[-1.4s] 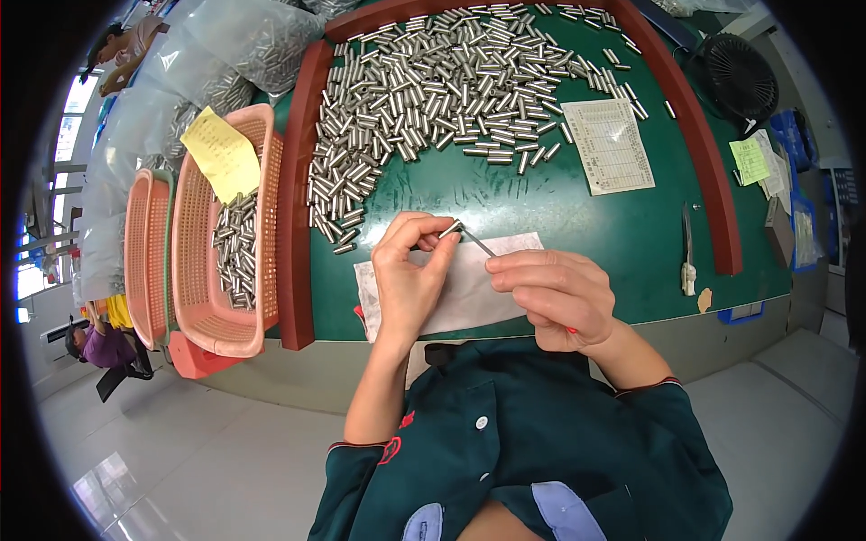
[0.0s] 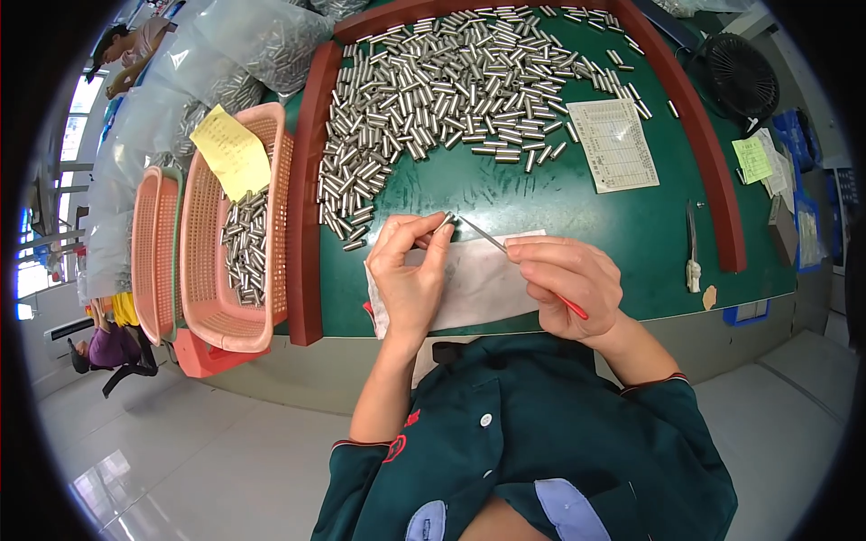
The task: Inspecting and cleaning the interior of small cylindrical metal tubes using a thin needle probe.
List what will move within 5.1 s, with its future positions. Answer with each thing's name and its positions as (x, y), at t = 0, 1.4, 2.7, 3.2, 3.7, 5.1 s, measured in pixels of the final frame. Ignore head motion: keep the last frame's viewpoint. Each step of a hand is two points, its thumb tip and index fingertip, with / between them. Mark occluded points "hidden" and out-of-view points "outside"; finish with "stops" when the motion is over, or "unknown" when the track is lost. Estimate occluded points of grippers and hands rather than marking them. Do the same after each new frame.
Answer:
right hand: (516, 284)/(521, 265) (524, 279)/(526, 267) (506, 288)/(513, 276) (510, 270)/(518, 261) (497, 283)/(508, 271) (520, 277)/(529, 272)

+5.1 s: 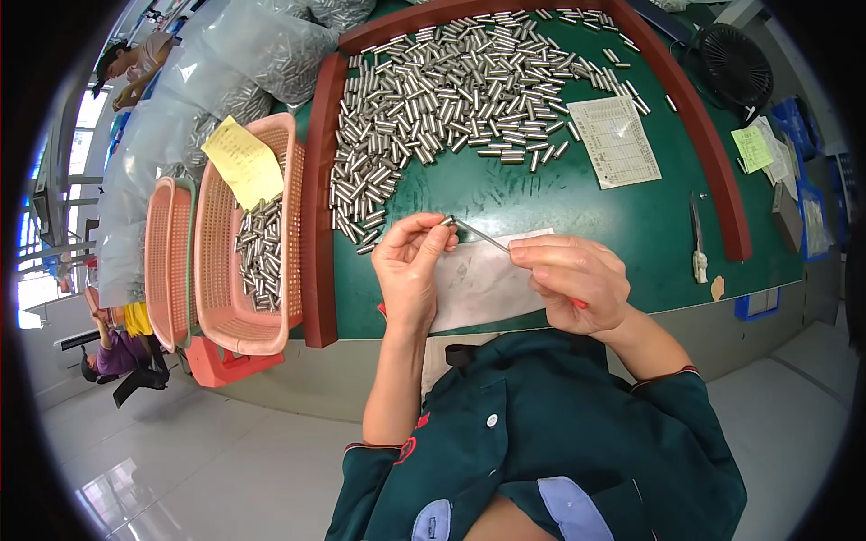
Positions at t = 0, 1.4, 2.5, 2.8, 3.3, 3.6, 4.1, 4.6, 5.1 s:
thin needle probe with red handle: (521, 258) (521, 269) (544, 229) (537, 251) (534, 256) (527, 262) (515, 260) (549, 255) (548, 250)
small cylindrical metal tube: (445, 223) hidden (447, 228) (442, 229) (445, 227) (447, 226) (445, 222) (435, 257) (441, 274)
right hand: (528, 271)/(537, 265) (519, 309)/(540, 283) (568, 234)/(583, 229) (548, 262)/(571, 254) (537, 269)/(562, 262) (531, 277)/(545, 264) (510, 283)/(523, 275) (544, 275)/(559, 262) (548, 264)/(561, 252)

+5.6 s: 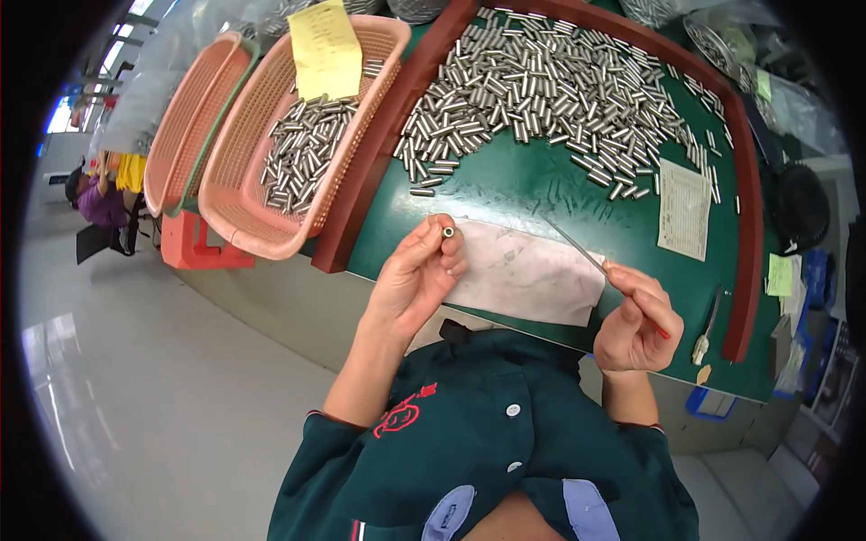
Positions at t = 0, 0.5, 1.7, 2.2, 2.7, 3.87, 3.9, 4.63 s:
thin needle probe with red handle: (605, 272) (605, 267) (606, 265) (607, 266) (604, 265) (605, 284) (601, 286) (566, 287)
small cylindrical metal tube: (448, 233) (444, 223) (450, 239) (446, 240) (442, 249) (458, 239) (462, 236) (480, 241)
left hand: (430, 224)/(444, 227) (429, 220)/(445, 223) (440, 223)/(455, 239) (428, 217)/(455, 234) (430, 223)/(462, 238) (458, 250)/(461, 204) (460, 248)/(459, 204) (471, 241)/(462, 209)
right hand: (620, 300)/(637, 292) (631, 297)/(638, 286) (632, 292)/(637, 282) (631, 292)/(637, 282) (626, 292)/(633, 279) (638, 312)/(649, 298) (634, 316)/(645, 301) (577, 305)/(594, 299)

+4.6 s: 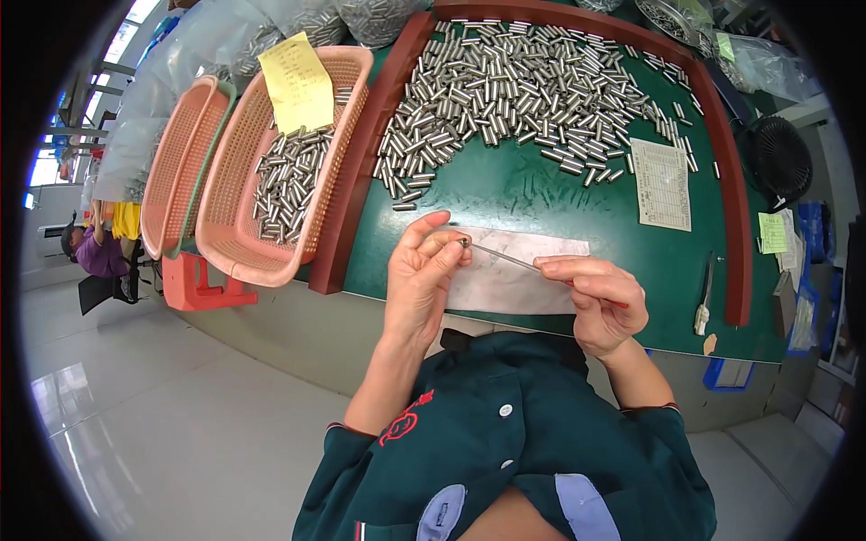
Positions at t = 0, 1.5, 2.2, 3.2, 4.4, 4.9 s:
thin needle probe with red handle: (547, 273) (550, 266) (542, 272) (550, 276) (573, 265) (578, 257)
small cylindrical metal tube: (463, 243) (467, 244) (455, 243) (456, 244) (448, 241) (422, 255)
left hand: (454, 245)/(443, 216) (458, 248)/(447, 219) (441, 236)/(450, 226) (439, 234)/(453, 239) (427, 222)/(452, 229) (411, 238)/(423, 232)
right hand: (561, 290)/(575, 280) (572, 275)/(575, 267) (555, 290)/(570, 284) (555, 304)/(569, 307) (578, 284)/(594, 284) (597, 282)/(605, 271)

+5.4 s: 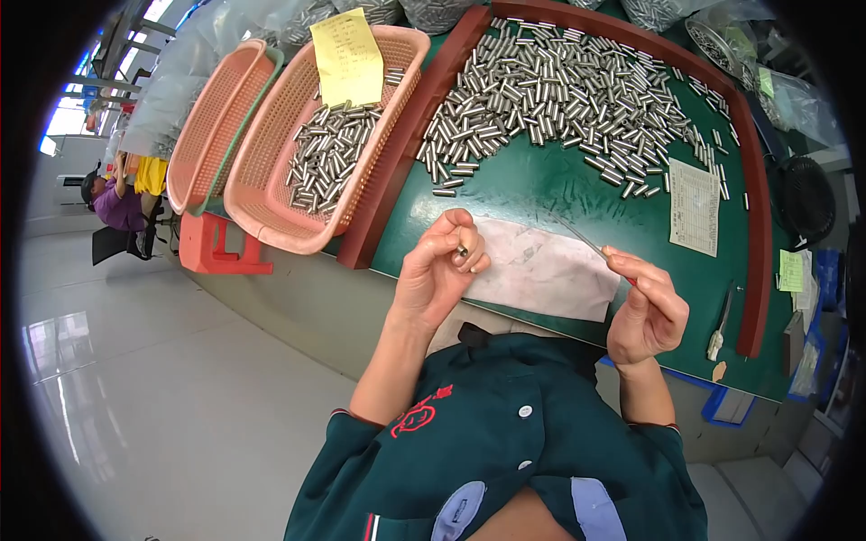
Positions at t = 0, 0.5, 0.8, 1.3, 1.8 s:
small cylindrical metal tube: (461, 250) (493, 255) (497, 244) (499, 238) hidden
left hand: (452, 235)/(464, 225) (492, 263)/(491, 248) (495, 247)/(494, 233) (507, 246)/(493, 216) (315, 188)/(291, 173)

